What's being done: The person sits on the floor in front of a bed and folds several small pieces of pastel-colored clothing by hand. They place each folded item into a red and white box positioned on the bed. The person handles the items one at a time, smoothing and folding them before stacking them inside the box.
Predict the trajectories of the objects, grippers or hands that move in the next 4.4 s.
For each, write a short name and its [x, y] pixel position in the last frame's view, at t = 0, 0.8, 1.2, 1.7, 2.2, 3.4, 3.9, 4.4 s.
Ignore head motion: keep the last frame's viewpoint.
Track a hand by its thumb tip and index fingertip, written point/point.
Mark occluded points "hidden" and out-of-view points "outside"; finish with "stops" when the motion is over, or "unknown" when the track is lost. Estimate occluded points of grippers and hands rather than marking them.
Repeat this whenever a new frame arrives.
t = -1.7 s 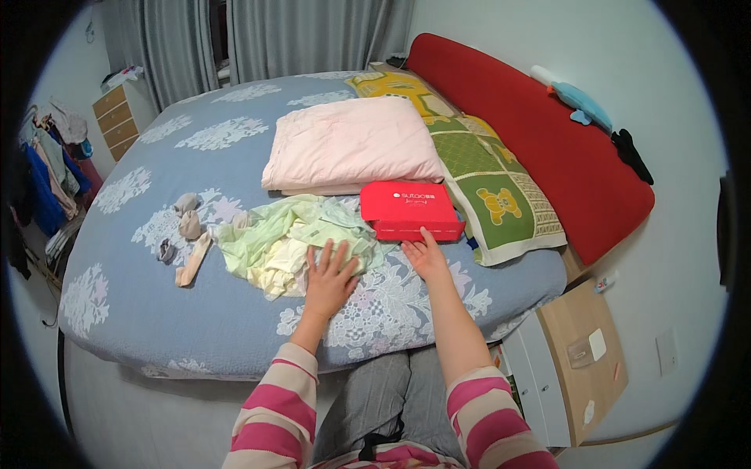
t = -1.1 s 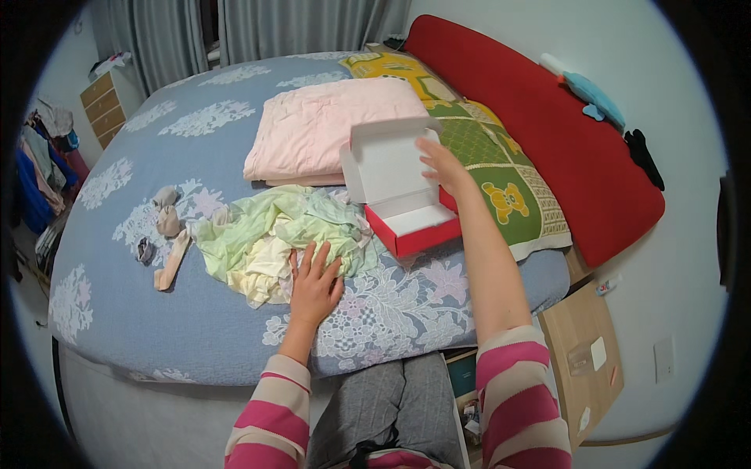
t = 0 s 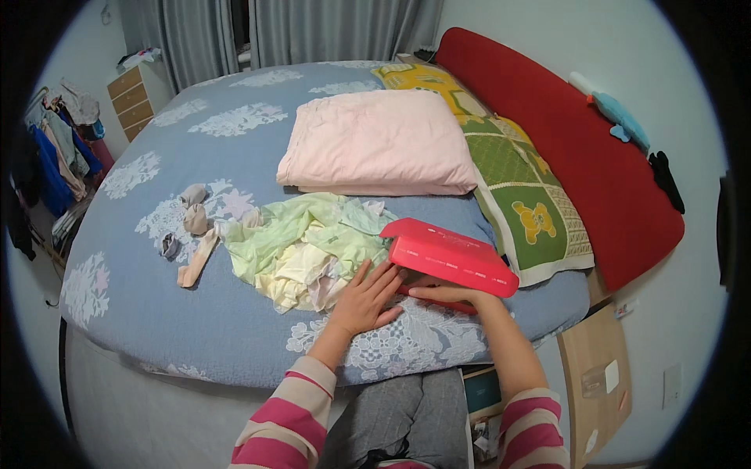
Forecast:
red and white cardboard box: [447, 270] [437, 248] [440, 244] [448, 229] stops
mint green underwear: [358, 224] [358, 224] [358, 224] [358, 224] [326, 261] [388, 316] [360, 336] [370, 334]
pale yellow-green underwear: [261, 243] [261, 243] [261, 243] [267, 248] [252, 267] [254, 289] stops
pile of pastel clothes: [305, 247] [305, 247] [305, 247] [295, 251] [279, 258] [290, 260] stops
left hand: [396, 308]/[397, 278] [381, 292]/[391, 281] [369, 285]/[370, 253] [269, 282]/[271, 263] [272, 314]/[258, 288] [341, 324]/[375, 315] [294, 317]/[295, 307] [310, 318]/[306, 309]
right hand: [411, 294]/[412, 290] [450, 247]/[443, 216] [440, 255]/[433, 228] [447, 278]/[441, 262] [340, 246]/[353, 240] [428, 283]/[401, 270] [422, 301]/[418, 304] [439, 310]/[436, 312]

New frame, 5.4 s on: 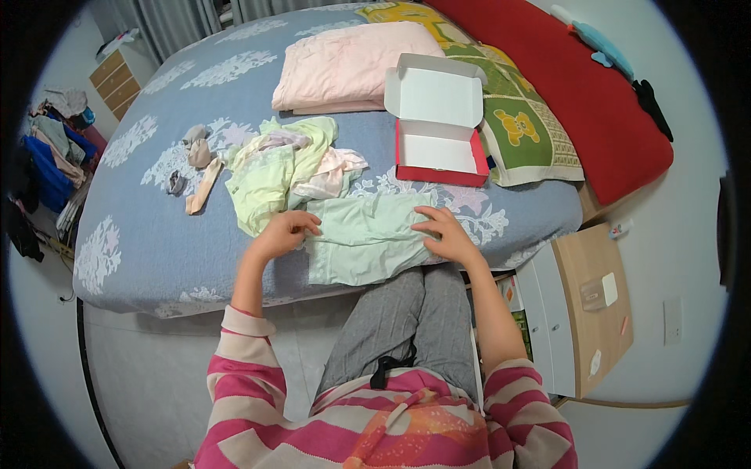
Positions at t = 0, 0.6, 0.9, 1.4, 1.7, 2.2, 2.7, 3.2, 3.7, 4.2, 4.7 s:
mint green underwear: [366, 238] [380, 235] [373, 237] [372, 232] [372, 226] [364, 221] [382, 219] [400, 215] [405, 219] [369, 219] [362, 221]
left hand: [303, 230]/[314, 229] [358, 241]/[363, 216] [328, 296]/[339, 286] [334, 275]/[336, 270] [330, 241]/[328, 228] [318, 219]/[310, 208] [381, 232]/[379, 211] [407, 231]/[402, 207] [388, 231]/[394, 210] [350, 222]/[355, 209] [353, 224]/[355, 209]
right hand: [426, 238]/[416, 231] [465, 261]/[460, 264] [429, 285]/[424, 284] [369, 285]/[363, 259] [393, 247]/[386, 233] [406, 212]/[407, 200] [436, 213]/[445, 223] [445, 199]/[448, 201] [428, 200]/[436, 202] [386, 205]/[394, 205] [362, 206]/[371, 207]

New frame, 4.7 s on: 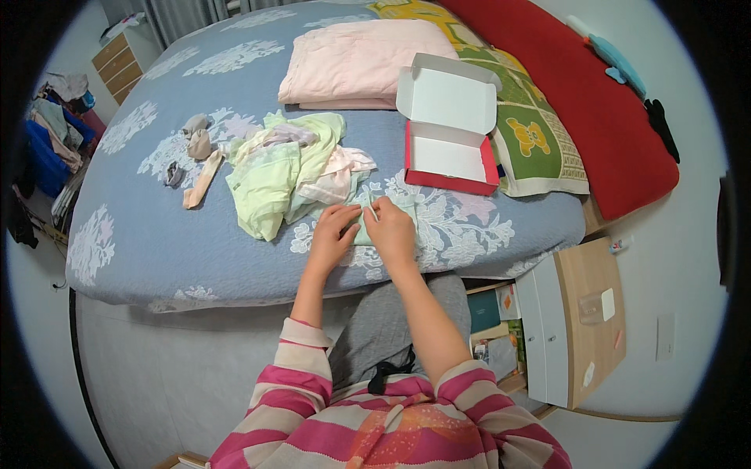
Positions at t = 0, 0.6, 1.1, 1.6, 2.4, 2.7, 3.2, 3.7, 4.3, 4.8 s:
mint green underwear: [366, 224] [383, 222] [390, 220] [418, 225] [410, 225] [406, 224] [375, 220] [390, 220] [362, 220] [367, 220]
left hand: [357, 227]/[359, 211] [355, 219]/[348, 219] [377, 213]/[370, 210] [411, 216]/[410, 207] [392, 241]/[401, 222] [393, 231]/[397, 216] [349, 219]/[353, 215] [378, 228]/[378, 213] [331, 218]/[334, 211] [365, 217]/[360, 219]
right hand: [367, 209]/[377, 210] [422, 219]/[422, 221] [420, 220]/[414, 206] [466, 223]/[457, 213] [443, 226]/[451, 227] [431, 217]/[443, 222] [375, 240]/[378, 228] [406, 231]/[417, 225] [374, 238]/[379, 227] [374, 225]/[376, 206]

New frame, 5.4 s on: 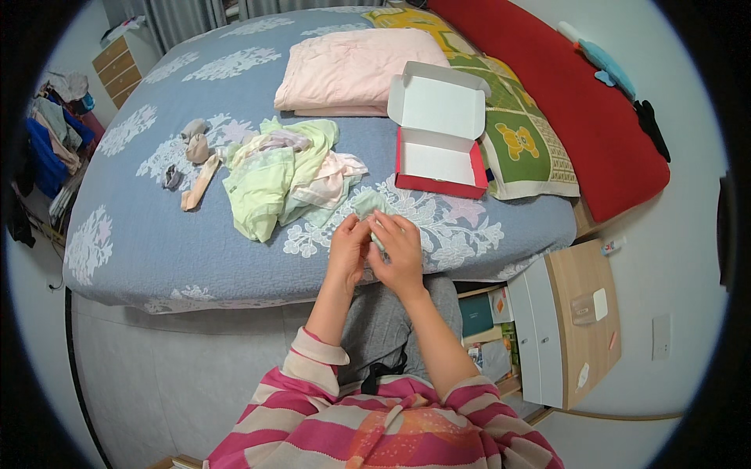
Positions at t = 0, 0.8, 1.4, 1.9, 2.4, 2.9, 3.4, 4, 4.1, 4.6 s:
mint green underwear: [370, 209] [395, 237] [427, 228] [429, 153] [415, 151] [414, 152] [417, 156] [416, 177] stops
left hand: [369, 215]/[367, 220] [396, 248]/[386, 253] [416, 233]/[411, 206] [417, 153]/[413, 144] [395, 127]/[397, 119] [349, 153]/[348, 140] [358, 204]/[360, 191] [361, 212]/[362, 203] stops
right hand: [382, 241]/[381, 217] [429, 240]/[423, 212] [437, 227]/[442, 210] [441, 160]/[440, 147] [423, 151]/[435, 151] [424, 153]/[434, 150] [424, 161]/[428, 153] [441, 184]/[424, 182] [443, 179]/[425, 180] [426, 163]/[414, 163]

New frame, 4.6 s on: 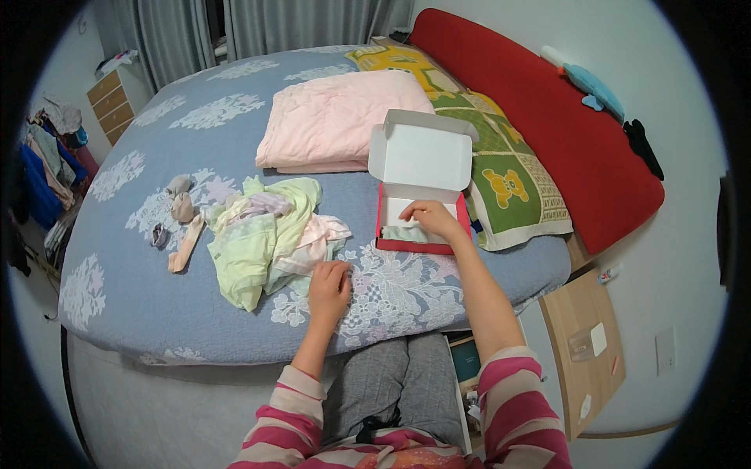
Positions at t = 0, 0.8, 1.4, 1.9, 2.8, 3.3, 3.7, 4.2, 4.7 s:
pale yellow-green underwear: [243, 258] [243, 258] [248, 252] [241, 277] [382, 320] [357, 312] [339, 335] [402, 336] [423, 352]
left hand: [346, 275]/[346, 266] [351, 279]/[354, 264] [218, 241]/[218, 243] [218, 243]/[223, 235] [314, 242]/[307, 215] [291, 243]/[295, 214] [312, 263]/[313, 233] [331, 360]/[332, 342] [348, 419]/[349, 409]
right hand: [412, 218]/[400, 218] [403, 221]/[403, 208] [320, 302]/[314, 289] [310, 269]/[311, 240] [479, 272]/[461, 250] [451, 295]/[429, 268] [434, 294]/[406, 272] [487, 214]/[494, 205] [495, 231]/[505, 222]

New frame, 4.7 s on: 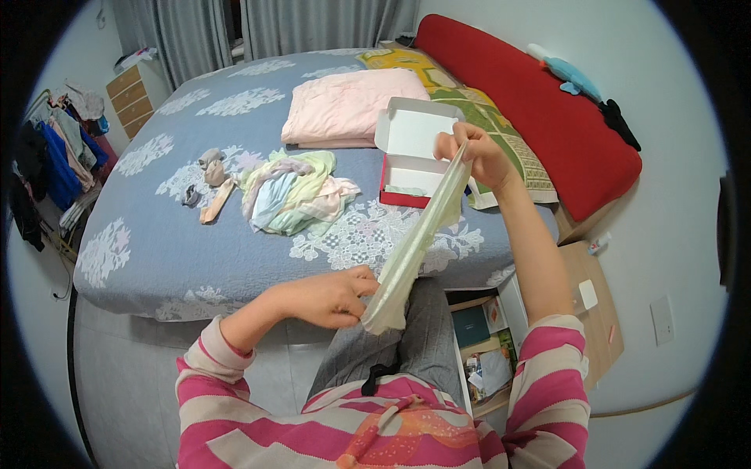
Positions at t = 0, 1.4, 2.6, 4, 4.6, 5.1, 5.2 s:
pale yellow-green underwear: [417, 243] [412, 145] [335, 227] [343, 233] [342, 228] stops
left hand: [355, 324]/[356, 316] [325, 105]/[330, 93] [320, 293]/[331, 270] [329, 287]/[329, 281] [309, 254]/[299, 247] [309, 249]/[292, 231] [311, 254]/[297, 237]
right hand: [464, 156]/[472, 151] [490, 143]/[488, 133] [330, 286]/[327, 279] [382, 274]/[375, 260] [408, 219]/[406, 215] [408, 226]/[408, 222] [403, 229]/[406, 225]

